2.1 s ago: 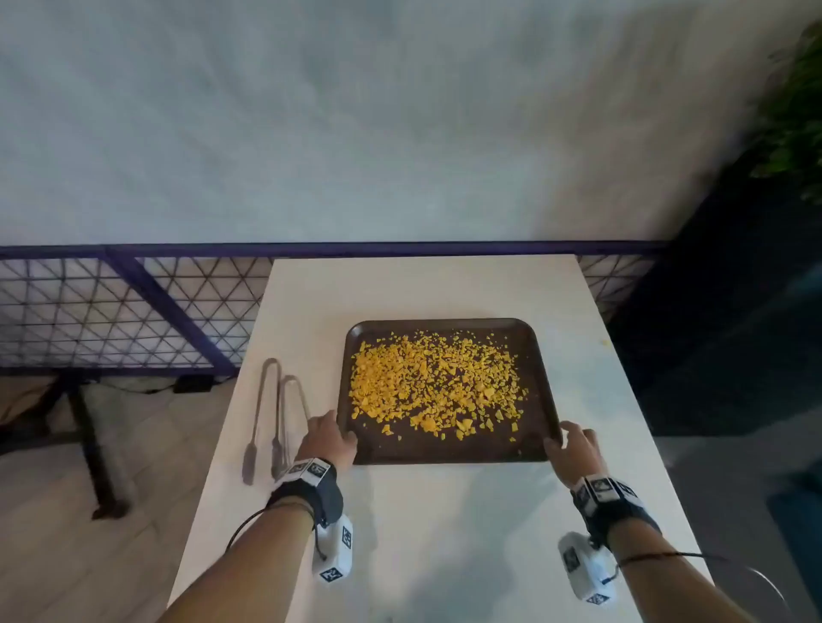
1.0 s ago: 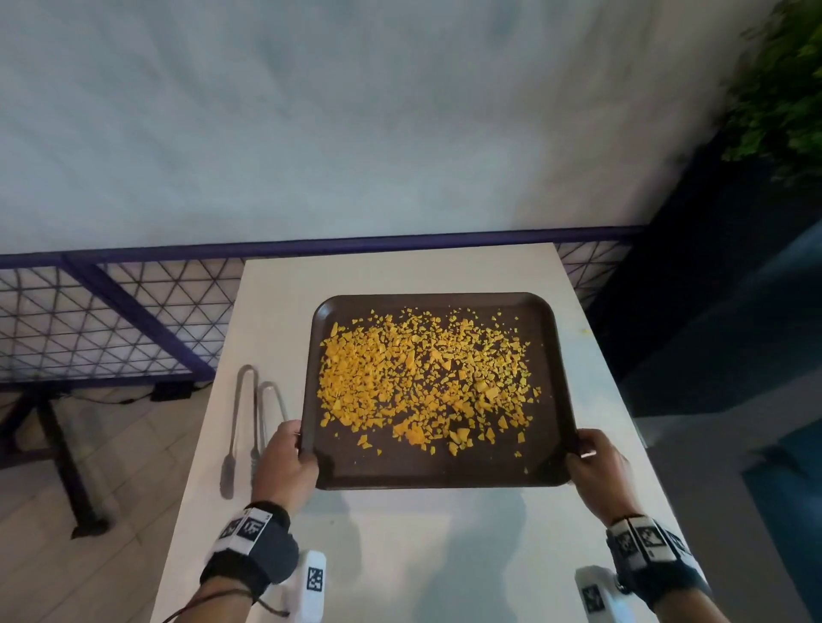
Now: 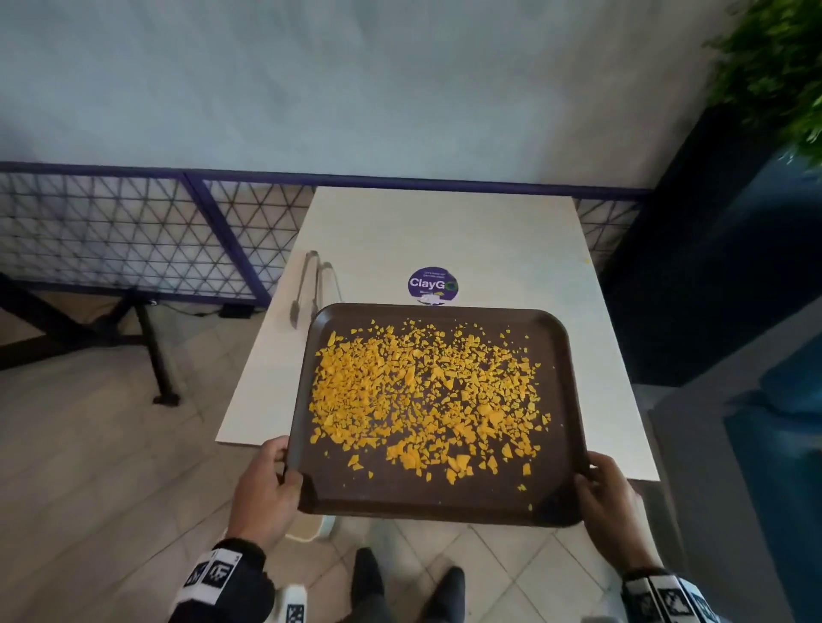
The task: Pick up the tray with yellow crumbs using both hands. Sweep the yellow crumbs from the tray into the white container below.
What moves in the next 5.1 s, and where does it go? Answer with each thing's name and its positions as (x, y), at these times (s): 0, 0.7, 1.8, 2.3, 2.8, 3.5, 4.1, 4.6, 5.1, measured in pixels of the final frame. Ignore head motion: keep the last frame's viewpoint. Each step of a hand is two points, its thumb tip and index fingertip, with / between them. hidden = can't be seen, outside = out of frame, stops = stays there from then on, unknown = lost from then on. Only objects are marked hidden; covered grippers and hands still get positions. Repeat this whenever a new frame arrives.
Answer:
brown plastic tray: (437, 411) (316, 578) (347, 539) (361, 537) (372, 509) (369, 509) (367, 503) stops
yellow crumbs: (421, 398) (295, 563) (335, 532) (350, 527) (363, 501) (357, 493) (352, 490) (349, 486) (346, 492)
left hand: (295, 473)/(302, 444) outside/(148, 618) (248, 569)/(246, 561) (271, 544)/(271, 539) (409, 590)/(415, 558) (332, 541)/(329, 512) (343, 563)/(346, 533) (369, 577)/(375, 549) (359, 557)/(361, 528)
right hand: (581, 482)/(576, 462) outside (425, 578)/(422, 568) (422, 579)/(417, 557) (417, 557)/(414, 539) (414, 552)/(412, 532) (408, 543)/(407, 526) stops

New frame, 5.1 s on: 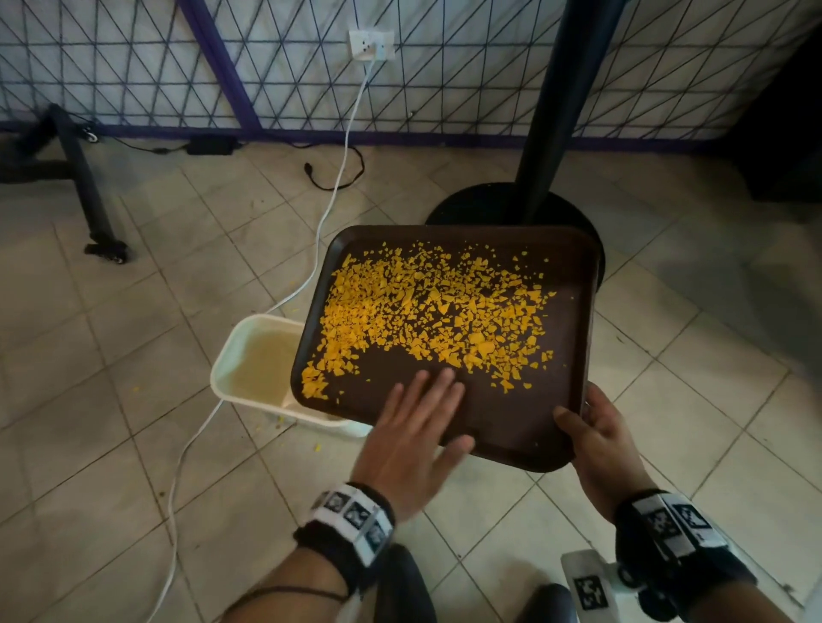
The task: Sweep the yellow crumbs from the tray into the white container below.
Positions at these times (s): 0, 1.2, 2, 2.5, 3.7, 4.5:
yellow crumbs: (424, 311) (413, 308) (412, 308) (400, 306) (376, 313) (367, 319)
left hand: (466, 436)/(458, 384) (417, 385)/(403, 343) (445, 396)/(435, 349) (469, 373)/(460, 327) (554, 333)/(546, 285) (577, 340)/(567, 290)

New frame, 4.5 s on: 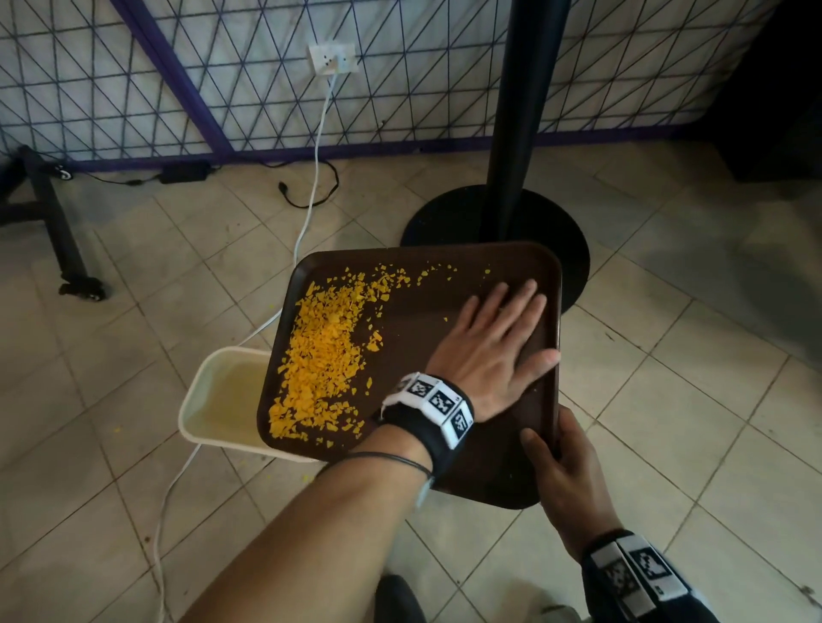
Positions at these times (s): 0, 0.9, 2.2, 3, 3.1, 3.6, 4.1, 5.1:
yellow crumbs: (326, 349) (326, 328) (333, 369) (340, 365) (342, 368) (318, 374) (295, 361) (306, 379)
left hand: (547, 355)/(535, 301) (460, 312)/(449, 268) (338, 313)/(318, 290) (344, 356)/(328, 324) (346, 338)/(331, 308) (371, 339)/(355, 304) (398, 342)/(379, 300) (424, 391)/(412, 340)

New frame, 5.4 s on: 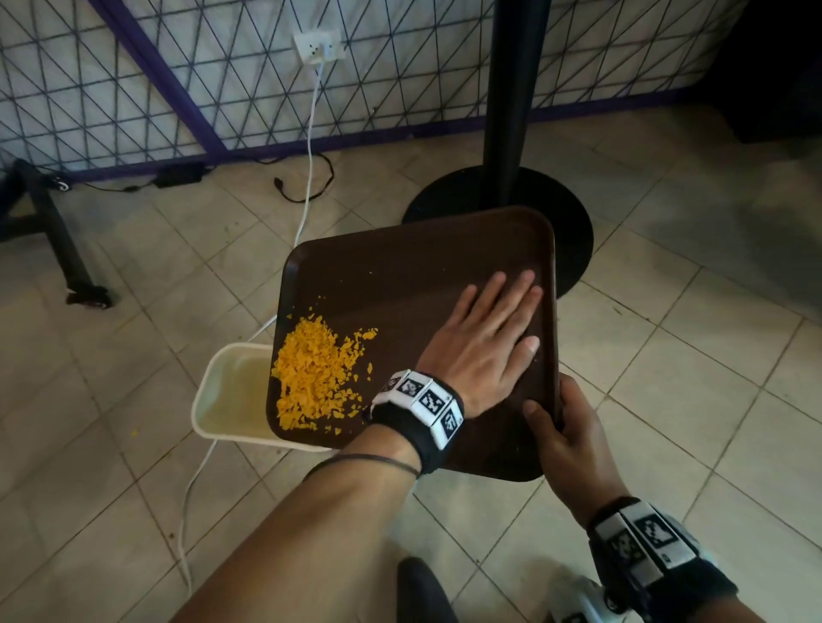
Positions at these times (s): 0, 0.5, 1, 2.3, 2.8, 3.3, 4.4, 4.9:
yellow crumbs: (317, 374) (316, 374) (310, 349) (340, 373) (331, 375) (332, 385) (322, 375) (335, 369)
left hand: (527, 342)/(529, 293) (488, 399)/(495, 348) (356, 400)/(346, 356) (333, 369)/(314, 338) (321, 376)/(300, 347) (327, 318)/(302, 298) (289, 417)/(294, 390) (325, 398)/(308, 371)

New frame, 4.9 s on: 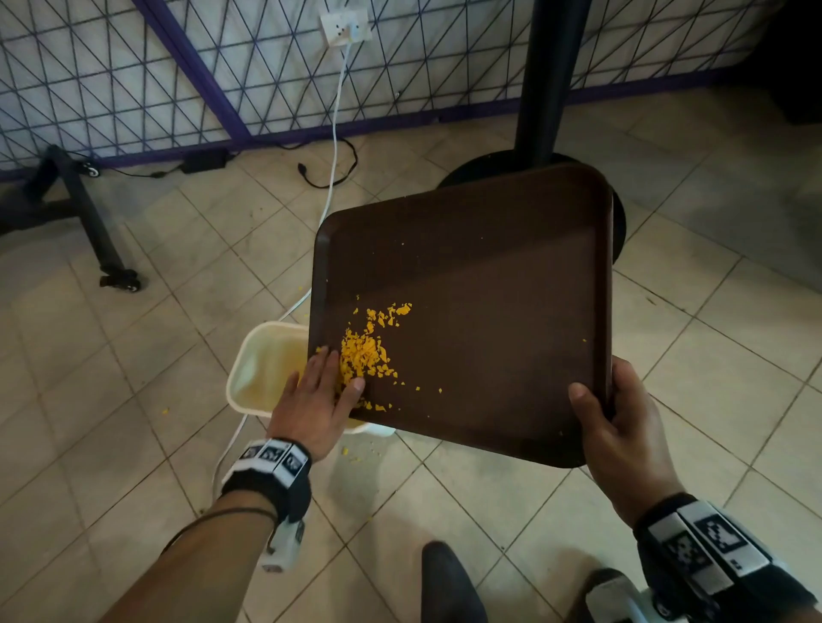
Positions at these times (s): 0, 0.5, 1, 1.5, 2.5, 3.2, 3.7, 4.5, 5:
yellow crumbs: (366, 352) (384, 325) (317, 363) (325, 379) (333, 379) (326, 373) (339, 382) (346, 386) (324, 392)
left hand: (357, 379)/(338, 353) (400, 317)/(369, 288) (446, 255)/(412, 223) (428, 324)/(391, 286) (411, 423)/(379, 376) (393, 410)/(359, 372) (370, 384)/(340, 359) (358, 385)/(331, 356) (377, 441)/(366, 400)

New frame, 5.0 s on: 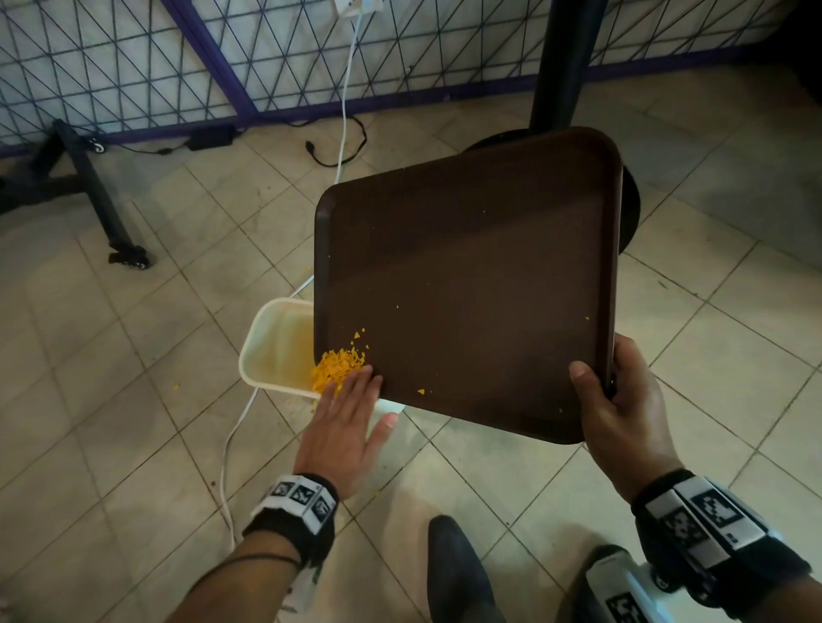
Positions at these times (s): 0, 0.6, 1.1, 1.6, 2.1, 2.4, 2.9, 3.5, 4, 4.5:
yellow crumbs: (337, 366) (334, 366) (361, 357) (326, 350) (354, 397) (364, 398) (333, 376) (355, 394) (331, 380) (356, 394)
left hand: (389, 414)/(377, 376) (453, 430)/(446, 385) (363, 368)/(353, 337) (367, 384)/(347, 353) (350, 356)/(335, 335) (360, 378)/(341, 361) (392, 404)/(381, 383) (352, 361)/(335, 338) (401, 405)/(388, 374) (345, 384)/(330, 363)

